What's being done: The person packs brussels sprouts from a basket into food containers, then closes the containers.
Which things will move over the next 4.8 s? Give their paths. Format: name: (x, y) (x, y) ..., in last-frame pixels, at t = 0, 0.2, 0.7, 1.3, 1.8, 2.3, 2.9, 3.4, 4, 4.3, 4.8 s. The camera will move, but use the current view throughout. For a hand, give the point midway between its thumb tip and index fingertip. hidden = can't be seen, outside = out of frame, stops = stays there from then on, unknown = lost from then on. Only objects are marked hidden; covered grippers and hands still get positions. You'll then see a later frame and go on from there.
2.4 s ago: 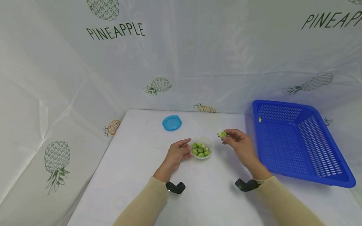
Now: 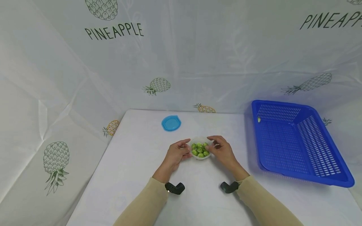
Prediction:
right hand: (208, 144) (208, 144) (216, 137) (236, 124) (267, 108) (275, 105) (270, 111) (263, 115) (264, 121) (265, 124) (265, 125)

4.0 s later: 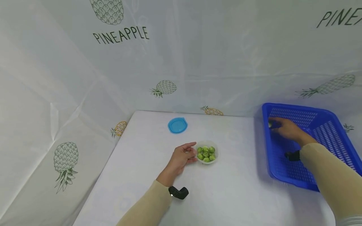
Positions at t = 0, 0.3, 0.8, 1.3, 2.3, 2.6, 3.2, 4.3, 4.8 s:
green brussels sprout: (270, 125) (272, 127) (273, 129) (273, 126) (276, 123) (275, 122) (273, 122) (257, 125) (247, 128)
right hand: (275, 125) (277, 128) (277, 129) (278, 125) (280, 124) (280, 123) (278, 123) (262, 125) (252, 128)

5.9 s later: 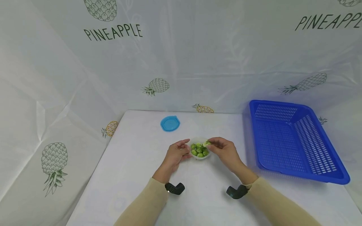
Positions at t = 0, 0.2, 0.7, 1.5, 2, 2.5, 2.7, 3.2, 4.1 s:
green brussels sprout: (206, 144) (204, 146) (200, 149) stops
left hand: (191, 146) (190, 146) (191, 146) (191, 146) (191, 146) (190, 146) (190, 146) (190, 146) (177, 132)
right hand: (209, 145) (206, 148) (202, 151) (203, 150) (209, 146) (211, 145) stops

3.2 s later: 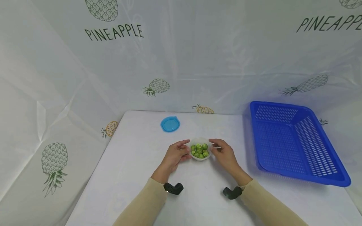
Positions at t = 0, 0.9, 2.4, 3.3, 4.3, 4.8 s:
light blue plastic lid: (170, 124) (170, 124) (173, 125) (195, 132) stops
left hand: (191, 146) (177, 133) (171, 127) (194, 135) (185, 124) (183, 125)
right hand: (211, 145) (212, 146) (212, 147) (211, 149) (215, 130) (213, 127)

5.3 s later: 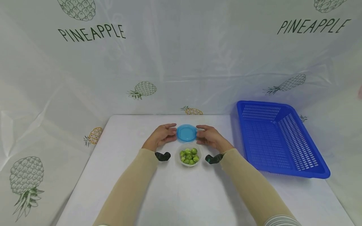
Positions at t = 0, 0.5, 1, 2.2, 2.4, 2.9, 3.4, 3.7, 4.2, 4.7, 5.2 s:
light blue plastic lid: (187, 133) (188, 130) (188, 133) (189, 152) stops
left hand: (176, 129) (179, 127) (179, 130) (179, 150) stops
right hand: (198, 130) (198, 126) (200, 130) (200, 148) stops

